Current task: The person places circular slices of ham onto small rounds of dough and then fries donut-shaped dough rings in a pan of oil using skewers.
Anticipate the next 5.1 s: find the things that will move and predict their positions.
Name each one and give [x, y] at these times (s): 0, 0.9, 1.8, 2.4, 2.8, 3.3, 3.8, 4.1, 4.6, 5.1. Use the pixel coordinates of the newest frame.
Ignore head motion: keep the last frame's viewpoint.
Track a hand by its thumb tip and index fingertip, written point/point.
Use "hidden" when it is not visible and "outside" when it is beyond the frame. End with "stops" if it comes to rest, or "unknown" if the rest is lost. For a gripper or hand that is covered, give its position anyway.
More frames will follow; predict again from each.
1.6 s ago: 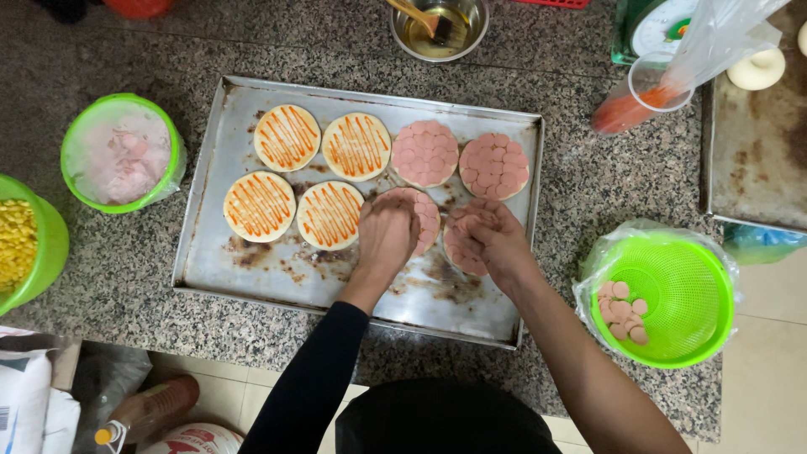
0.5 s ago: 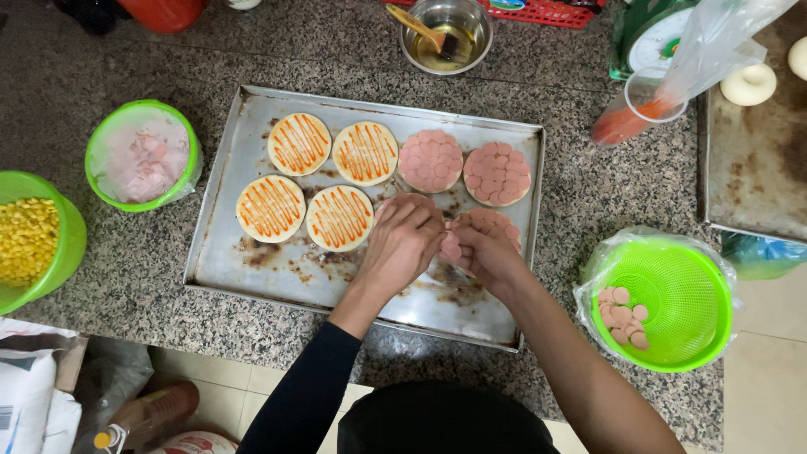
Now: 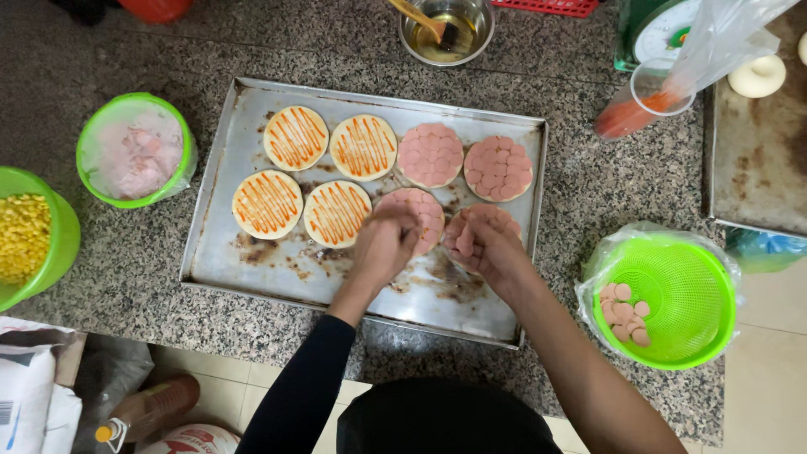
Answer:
metal baking tray with dough rounds: [369, 209] [369, 209] [386, 225] [353, 226] stops
handful of round ham slices: [464, 238] [482, 248] [470, 290] [341, 232] [305, 206] [348, 160] [355, 151] [351, 153] [330, 157] [349, 161]
left hand: [417, 228]/[416, 227] [348, 245]/[339, 246] [376, 355]/[362, 343] [283, 248]/[283, 233] [283, 197]/[278, 200] [279, 155]/[277, 162] [302, 139]/[300, 146] [303, 136]/[296, 137] [312, 143]/[312, 146] [302, 145]/[305, 146]
right hand: [473, 219]/[459, 216] [477, 226]/[464, 235] [472, 279]/[458, 274] [342, 221]/[335, 217] [313, 198]/[310, 197] [339, 145]/[339, 149] [353, 149]/[350, 139] [348, 147]/[347, 145] [339, 161]/[335, 158] [350, 152]/[346, 147]

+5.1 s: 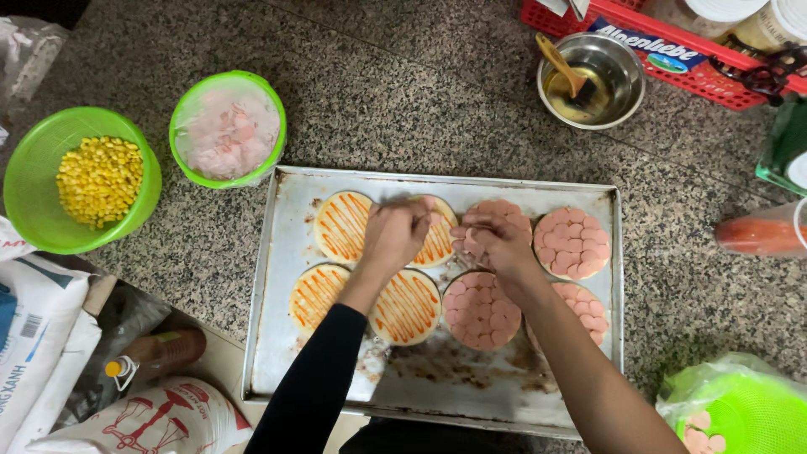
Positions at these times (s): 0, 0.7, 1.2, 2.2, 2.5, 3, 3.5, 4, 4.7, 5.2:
handful of round ham slices: [469, 238] [467, 239] [473, 237] [473, 238] [467, 241] [452, 236] [470, 227] [453, 237] [434, 215] [434, 215]
left hand: [426, 215]/[426, 214] [430, 209]/[423, 207] [421, 222]/[418, 223] [427, 223]/[417, 222] [454, 241]/[456, 229] [444, 238]/[444, 231] [422, 228]/[417, 231] [420, 228]/[409, 224] [410, 233]/[401, 239] [422, 247]/[413, 249]
right hand: [475, 232]/[466, 220] [464, 228]/[457, 230] [475, 232]/[466, 221] [484, 211]/[467, 214] [491, 204]/[471, 206] [462, 238]/[451, 224] [474, 227]/[468, 214] [458, 236]/[453, 230] [466, 231]/[454, 227] [469, 232]/[457, 228]

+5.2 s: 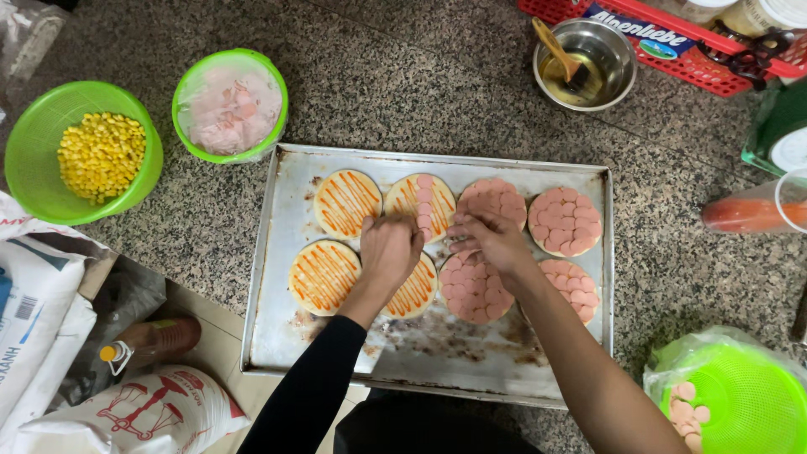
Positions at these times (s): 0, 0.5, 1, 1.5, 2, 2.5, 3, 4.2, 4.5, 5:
handful of round ham slices: [686, 412] [686, 412] [686, 412] [707, 374] [702, 368] [697, 363] [718, 361] [788, 364] [641, 320] [499, 264]
left hand: [423, 235]/[413, 237] [429, 223]/[414, 234] [641, 326]/[623, 315] [735, 416]/[702, 341] [713, 405]/[704, 339] [713, 392]/[708, 332] [722, 396]/[716, 337] outside [685, 372]/[677, 358] [486, 279]/[483, 262]
right hand: [469, 219]/[457, 217] [511, 227]/[496, 217] outside [729, 404]/[734, 363] [719, 396]/[720, 383] [716, 406]/[724, 366] [738, 367]/[735, 357] outside/[787, 331] [656, 301]/[625, 296] [498, 257]/[490, 249]

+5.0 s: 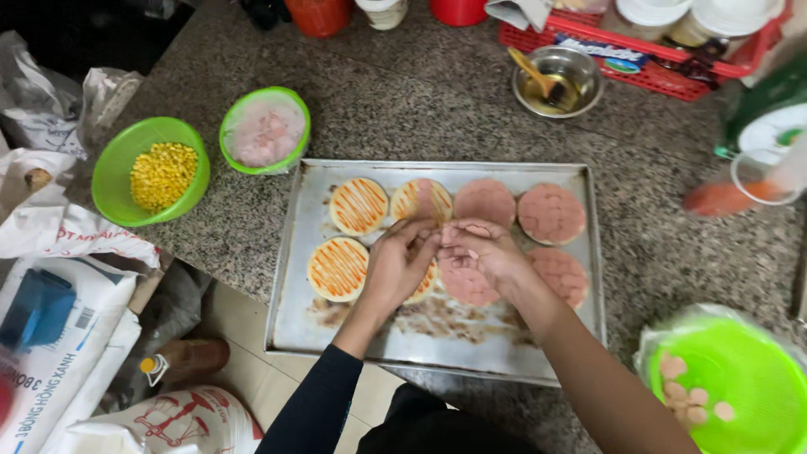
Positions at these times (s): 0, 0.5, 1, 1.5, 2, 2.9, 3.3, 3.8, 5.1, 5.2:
handful of round ham slices: [454, 240] [441, 200] [432, 176] [424, 173] [403, 175] [423, 182] [427, 180] [416, 184] [408, 193] [410, 193]
left hand: [434, 240]/[433, 228] [366, 178]/[358, 189] [387, 173]/[386, 175] [380, 173]/[373, 175] [392, 172]/[395, 165] [370, 174]/[368, 178] [379, 177]/[371, 184] [378, 174]/[367, 182] [367, 184]/[360, 187] [367, 184]/[360, 185]
right hand: [453, 233]/[447, 229] [446, 183]/[436, 199] [441, 172]/[431, 173] [430, 174]/[427, 181] [423, 179]/[413, 182] [432, 178]/[427, 183] [435, 177]/[431, 181] [426, 180]/[424, 182] [411, 198]/[405, 199] [409, 199]/[405, 202]

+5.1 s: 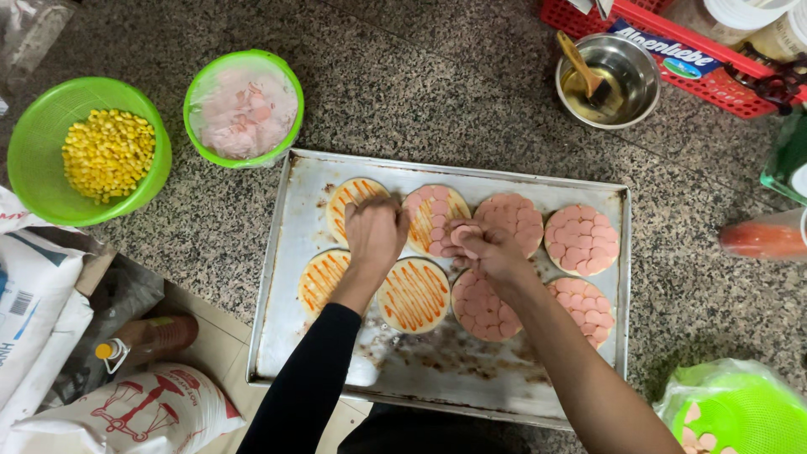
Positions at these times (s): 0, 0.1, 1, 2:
left hand: [407, 212]/[397, 214] [407, 212]/[397, 212] [441, 242]/[441, 231] [415, 224]/[407, 226]

